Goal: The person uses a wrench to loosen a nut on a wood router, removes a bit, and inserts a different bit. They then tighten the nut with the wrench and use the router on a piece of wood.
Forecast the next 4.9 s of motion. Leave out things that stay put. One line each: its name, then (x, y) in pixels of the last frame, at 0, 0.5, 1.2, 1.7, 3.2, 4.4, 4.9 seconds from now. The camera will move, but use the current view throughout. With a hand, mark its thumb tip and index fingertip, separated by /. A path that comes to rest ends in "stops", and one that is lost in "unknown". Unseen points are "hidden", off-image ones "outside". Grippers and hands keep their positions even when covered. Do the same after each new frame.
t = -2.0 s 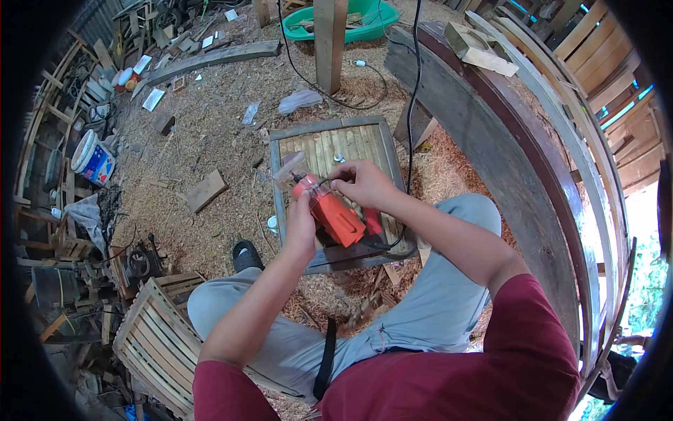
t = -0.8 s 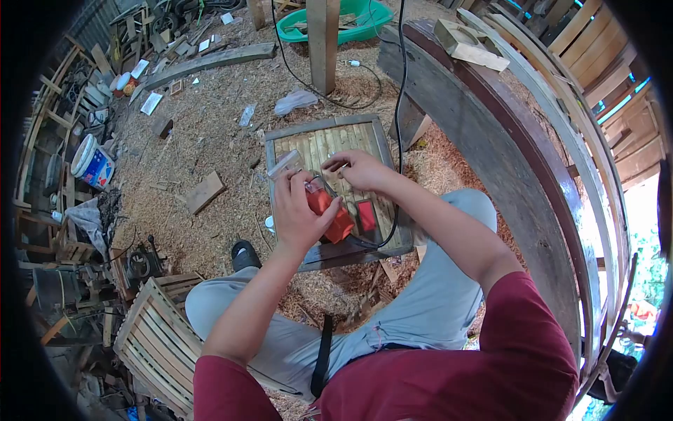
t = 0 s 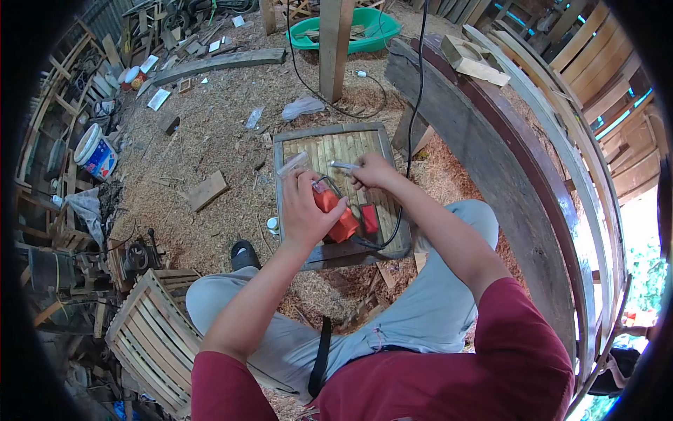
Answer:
small silver wrench: (345, 165) (326, 155) (324, 163) (309, 161) (290, 205) stops
left hand: (341, 199)/(316, 177) (342, 199)/(316, 177) (337, 194)/(311, 165) (301, 174)/(297, 161) (321, 205)/(303, 199) (318, 208)/(307, 205) (303, 212)/(302, 197)
right hand: (352, 173)/(351, 173) (345, 145)/(339, 155) (335, 149)/(327, 163) (325, 157)/(317, 173) (327, 179)/(327, 175) (320, 181)/(319, 180) (325, 224)/(332, 171)

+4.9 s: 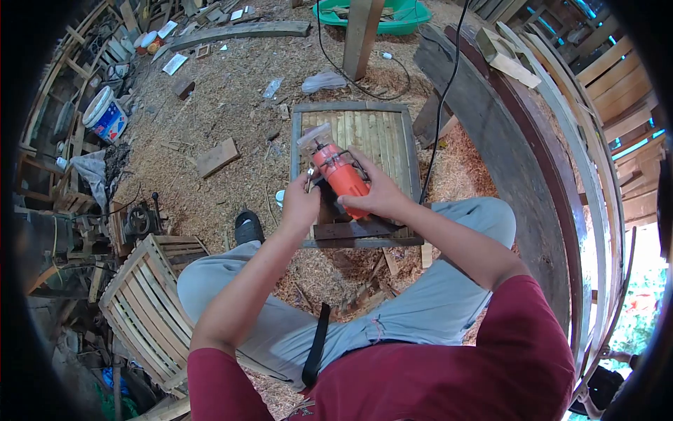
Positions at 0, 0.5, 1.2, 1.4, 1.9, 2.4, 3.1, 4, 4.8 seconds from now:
small silver wrench: (309, 178) (314, 179) (314, 185) (303, 197) (294, 135) (309, 127) (301, 129) (317, 153) (308, 137)
left hand: (318, 187)/(318, 171) (311, 183)/(321, 182) (312, 195)/(308, 173) (304, 183)/(314, 179) (298, 139)/(298, 139) (306, 119)/(316, 116) (305, 131)/(313, 125) (315, 142)/(318, 164) (292, 113)/(301, 133)

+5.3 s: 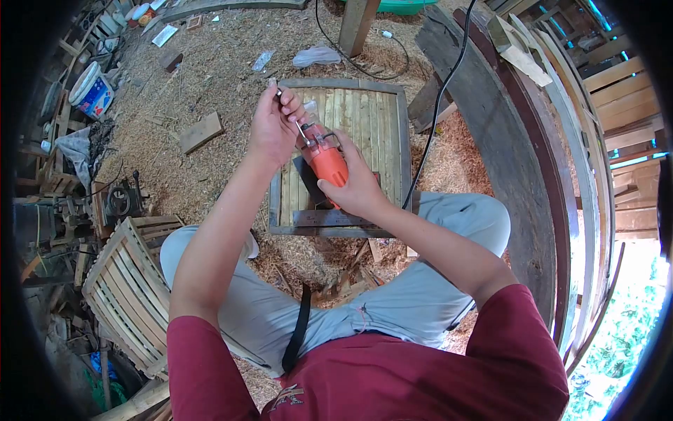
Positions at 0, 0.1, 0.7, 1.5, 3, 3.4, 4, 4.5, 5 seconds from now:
orange wood router: (325, 157) (325, 157) (324, 157) (314, 139) (321, 157) (321, 156) (323, 158) (309, 136) (305, 131)
left hand: (273, 82)/(282, 103) (274, 82)/(282, 102) (283, 94)/(294, 116) (340, 156)/(340, 169) (263, 87)/(272, 103) (263, 87)/(273, 104) (286, 100)/(294, 121) (342, 171)/(328, 176) (334, 157)/(334, 165)
right hand: (325, 182)/(340, 130) (325, 181)/(340, 130) (322, 181)/(337, 130) (320, 181)/(332, 130) (321, 181)/(337, 131) (320, 181)/(336, 131) (320, 182)/(336, 131) (321, 177)/(330, 130) (317, 177)/(323, 128)

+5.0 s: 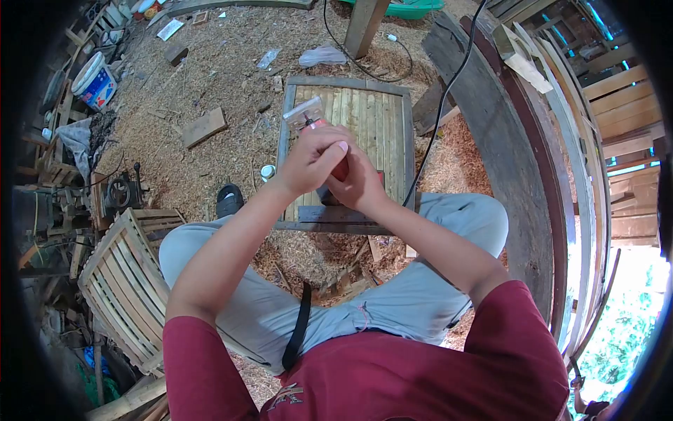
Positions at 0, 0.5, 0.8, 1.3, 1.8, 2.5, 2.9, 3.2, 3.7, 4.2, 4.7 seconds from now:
orange wood router: (316, 127) (326, 149) (327, 150) (328, 150) (328, 152) (327, 154) (328, 152) (317, 132) (313, 132) (324, 149) (326, 150)
small silver wrench: (294, 104) (285, 100) (294, 110) (293, 112) (295, 111) (302, 114) hidden hidden hidden (280, 106) (294, 112)
left hand: (347, 152)/(345, 160) (273, 80)/(282, 102) (276, 77)/(283, 97) (274, 79)/(280, 97) (277, 78)/(286, 97) (291, 95)/(301, 118) (332, 153)/(327, 163) (344, 172)/(333, 173) (345, 172)/(335, 174) (258, 76)/(269, 95) (273, 78)/(283, 94)

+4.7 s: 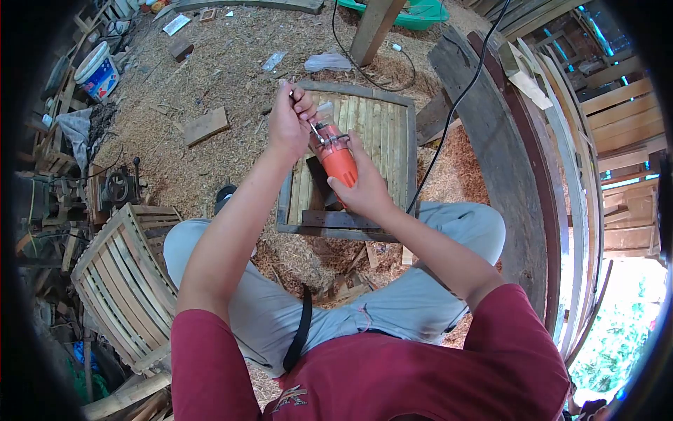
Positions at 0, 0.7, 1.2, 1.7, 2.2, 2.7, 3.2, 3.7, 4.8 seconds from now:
orange wood router: (335, 156) (335, 157) (337, 157) (325, 134) (322, 134) (333, 153) (334, 155) (334, 156) (322, 132)
small silver wrench: (306, 117) (308, 117) hidden hidden hidden (303, 115) (307, 117) (313, 128) hidden
left hand: (287, 81)/(297, 98) (294, 88)/(303, 108) (314, 105)/(319, 125) (357, 169)/(345, 169) (357, 177)/(354, 176) (280, 77)/(290, 93) (285, 81)/(295, 94) (306, 84)/(312, 103) (353, 159)/(348, 163)

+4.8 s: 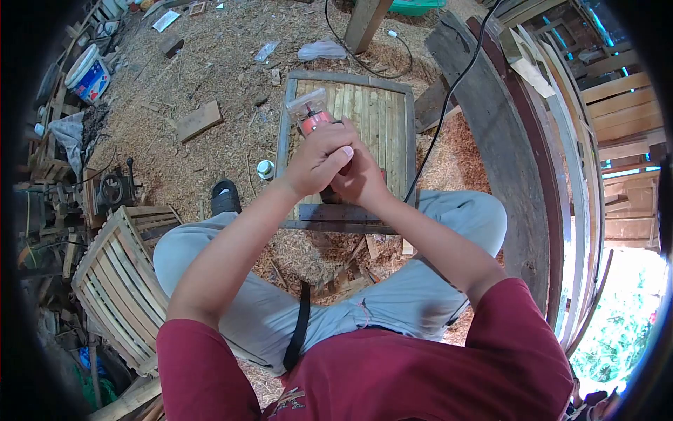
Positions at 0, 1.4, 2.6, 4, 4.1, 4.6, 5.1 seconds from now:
orange wood router: (317, 123) (330, 146) (324, 128) (329, 143) (330, 143) (329, 147) (334, 150)
left hand: (349, 151)/(345, 155) (295, 70)/(303, 89) (347, 144)/(346, 148) (285, 69)/(295, 86) (286, 71)/(298, 88) (285, 87)/(295, 106) (342, 134)/(344, 144)

